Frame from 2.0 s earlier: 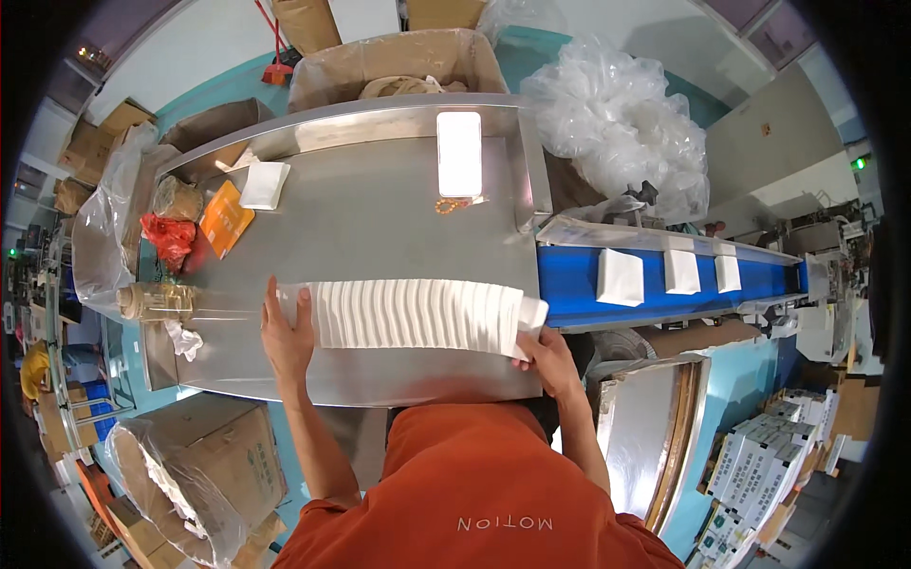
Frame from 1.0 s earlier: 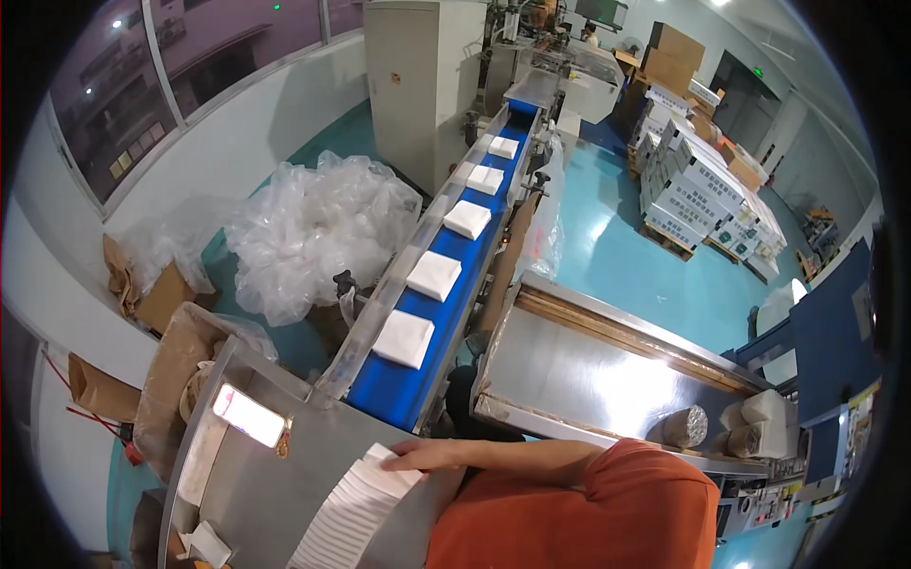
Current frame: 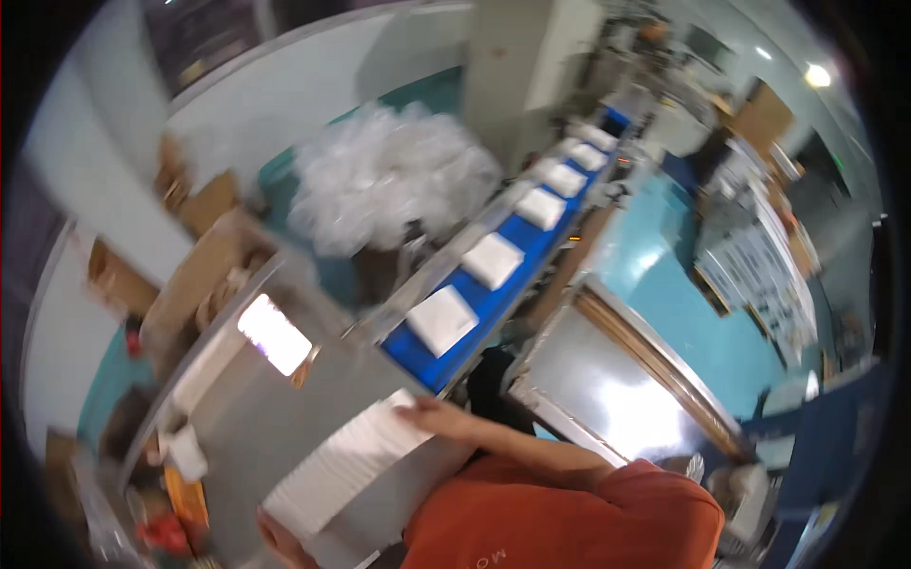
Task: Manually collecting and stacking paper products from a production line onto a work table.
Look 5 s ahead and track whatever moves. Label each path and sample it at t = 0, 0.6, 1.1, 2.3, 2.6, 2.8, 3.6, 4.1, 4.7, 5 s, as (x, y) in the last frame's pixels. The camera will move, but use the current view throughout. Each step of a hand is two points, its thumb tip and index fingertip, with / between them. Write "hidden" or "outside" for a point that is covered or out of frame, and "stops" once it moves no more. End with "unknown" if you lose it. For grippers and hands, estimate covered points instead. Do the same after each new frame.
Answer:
row of folded white napkins: (346, 464) (342, 463) (341, 456) (346, 444) (345, 445) (346, 444) (358, 437) (363, 430) (355, 438) (358, 437)
left hand: (256, 521)/(251, 510) (266, 510)/(270, 497) (280, 497)/(270, 496) (304, 479)/(279, 475) (318, 472)/(275, 471) (320, 471)/(275, 471) (346, 464)/(295, 457) (354, 459)/(300, 452) stops
right hand: (394, 415)/(395, 420) (412, 408)/(408, 411) (413, 407)/(407, 410) (425, 397)/(421, 399) (396, 405)/(398, 397) (421, 401)/(417, 405) (395, 403)/(395, 399) (396, 401)/(402, 391) (394, 411)/(408, 418) (416, 383)/(409, 390)

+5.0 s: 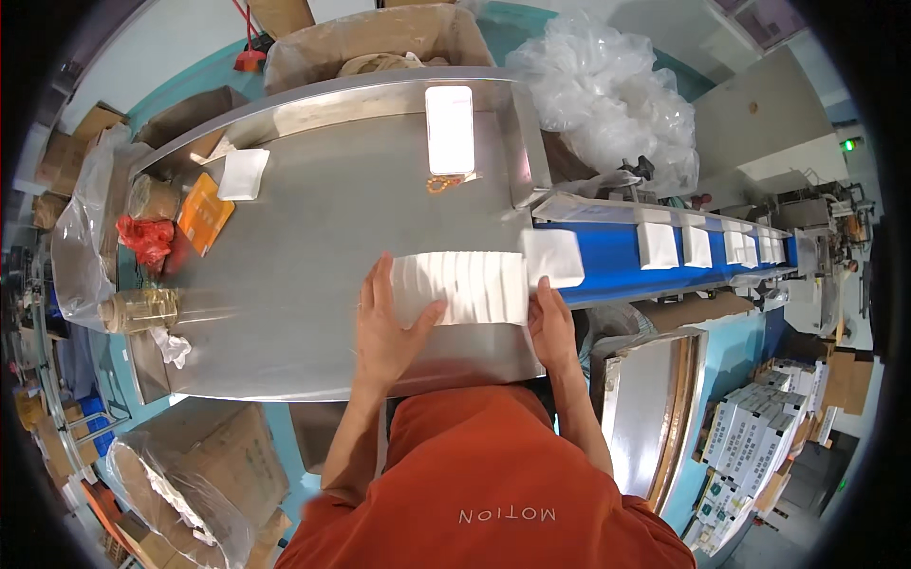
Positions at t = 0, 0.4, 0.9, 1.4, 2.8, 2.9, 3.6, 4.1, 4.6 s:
row of folded white napkins: (457, 287) (450, 287) (456, 292) (436, 243) (474, 293) (467, 296) (415, 281) (440, 282) (475, 296)
left hand: (440, 306)/(385, 256) (440, 301)/(383, 254) (443, 304)/(390, 256) (442, 288)/(382, 247) (486, 321)/(431, 263) (479, 316)/(419, 259) (433, 302)/(410, 249) (444, 297)/(417, 250) (457, 305)/(409, 266)
right hand: (541, 281)/(521, 281) (519, 302)/(508, 304) (513, 298)/(496, 299) (484, 186)/(498, 163) (515, 291)/(503, 290) (521, 296)/(508, 297) (445, 139)/(466, 108) (466, 269)/(471, 271) (546, 287)/(530, 286)

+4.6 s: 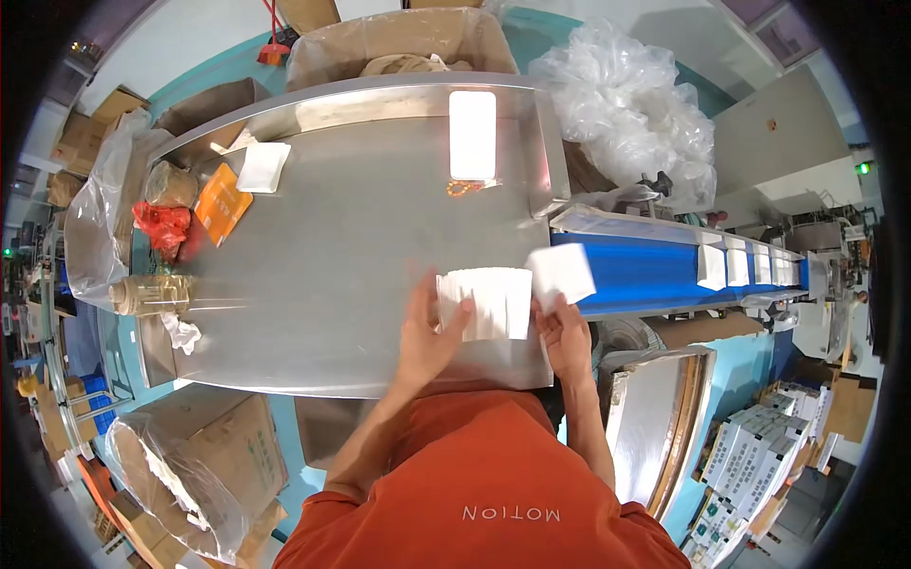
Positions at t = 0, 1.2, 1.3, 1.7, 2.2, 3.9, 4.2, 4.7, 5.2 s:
left hand: (468, 309)/(422, 268) (496, 324)/(454, 277) (497, 323)/(466, 282) (502, 327)/(464, 278) (502, 328)/(476, 286) (470, 316)/(456, 282) (468, 315)/(458, 283) (469, 315)/(459, 285) (471, 337)/(461, 318)
right hand: (556, 297)/(541, 294) (552, 294)/(538, 295) (537, 294)/(524, 291) (527, 316)/(515, 313) (515, 311)/(505, 311) (487, 314)/(485, 307) stops

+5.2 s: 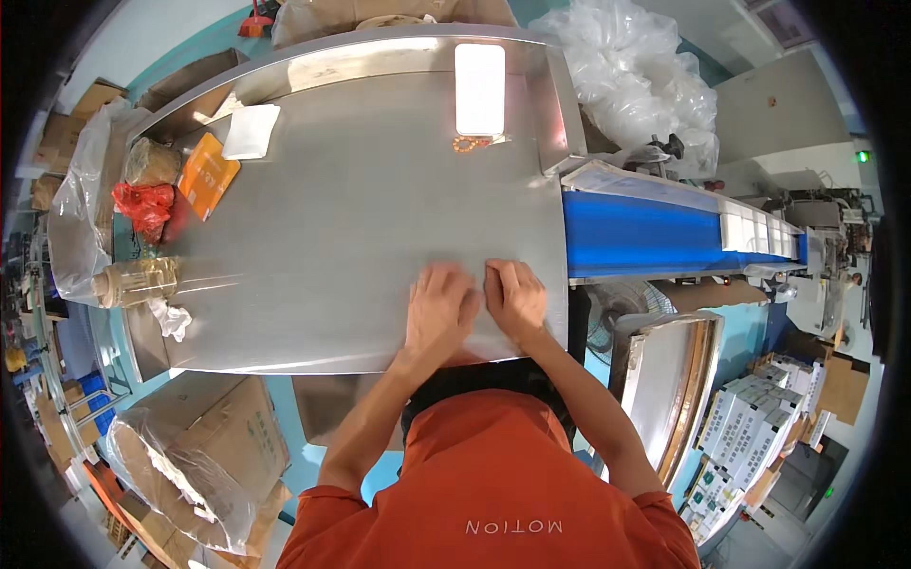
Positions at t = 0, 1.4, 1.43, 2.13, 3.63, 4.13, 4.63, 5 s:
left hand: (480, 301)/(469, 280) (522, 397)/(510, 386) (523, 402)/(511, 389) (592, 526)/(595, 518) (599, 548)/(601, 533) (588, 554)/(603, 538) (631, 500)/(625, 483) (654, 475)/(661, 446)
right hand: (494, 272)/(495, 267) (522, 345)/(527, 332) (529, 354)/(534, 339) outside outside outside (590, 566)/(580, 562) (620, 531)/(629, 527)

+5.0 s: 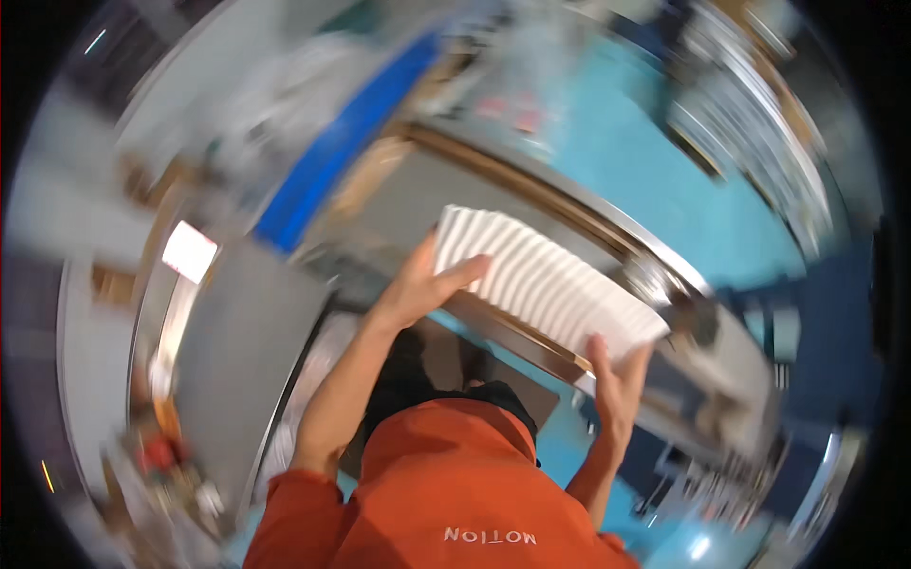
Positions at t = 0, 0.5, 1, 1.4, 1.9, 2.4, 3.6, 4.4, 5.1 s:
row of folded white napkins: (548, 282) (184, 375) (174, 346) (217, 321) (244, 298) (246, 299) (144, 316) (145, 348) (142, 335)
tape-wrapped cylindrical weight: (643, 279) (643, 279) (643, 279) (630, 332) (717, 396) (731, 399) hidden hidden hidden
small white napkin bundle: hidden hidden hidden hidden hidden hidden hidden (197, 292) (164, 136)
left hand: (476, 262)/(469, 234) (273, 405)/(273, 407) (268, 356)/(259, 358) (275, 341)/(262, 345) (262, 346)/(236, 322) (272, 366)/(243, 344) (211, 308)/(215, 318) (207, 414)/(208, 423) (208, 391)/(193, 406)
right hand: (593, 337)/(624, 315) (262, 309)/(261, 263) (360, 244)/(346, 218) (630, 316)/(655, 286) (687, 387)/(724, 379) (451, 326)/(466, 296) (295, 303)/(317, 290) (283, 267)/(298, 279) (268, 277)/(285, 272)

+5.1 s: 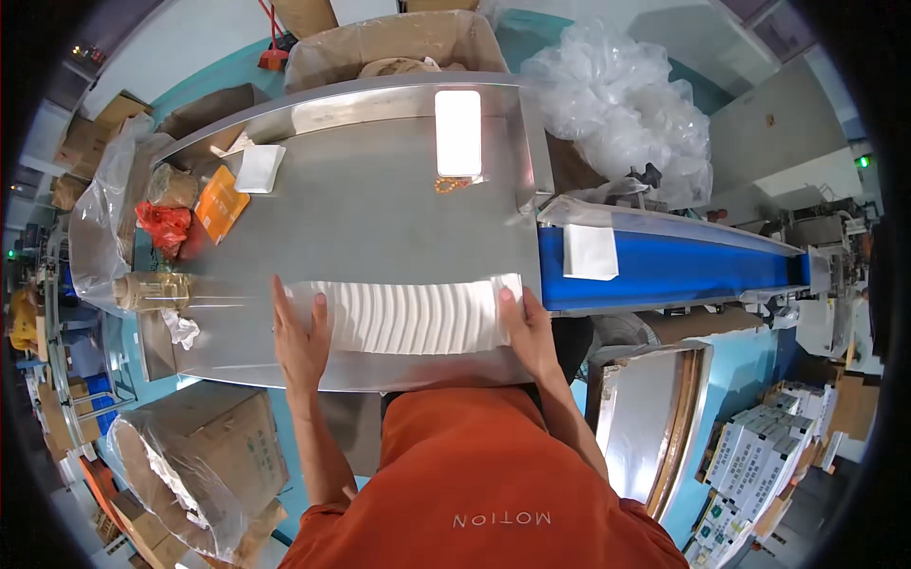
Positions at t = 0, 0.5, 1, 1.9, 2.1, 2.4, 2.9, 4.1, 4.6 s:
row of folded white napkins: (404, 317) (418, 313) (423, 303) (434, 299) (430, 297) (442, 296) (447, 293) (451, 293) (463, 296)
small white napkin bundle: (508, 302) (732, 263) (732, 263) (732, 263) (732, 263) (732, 263) (732, 263) hidden hidden
left hand: (317, 298)/(274, 278) (349, 305)/(294, 279) (358, 302)/(300, 276) (381, 303)/(325, 268) (381, 301)/(324, 269) (390, 304)/(334, 267) (400, 306)/(344, 264) (430, 314)/(375, 263) (439, 317)/(385, 261)
right hand: (509, 297)/(509, 289) (521, 296)/(516, 290) (524, 287)/(508, 290) (533, 288)/(528, 287) (512, 302)/(509, 303) (533, 289)/(527, 284) (548, 286)/(535, 285) (509, 286)/(515, 279) (525, 286)/(525, 278)

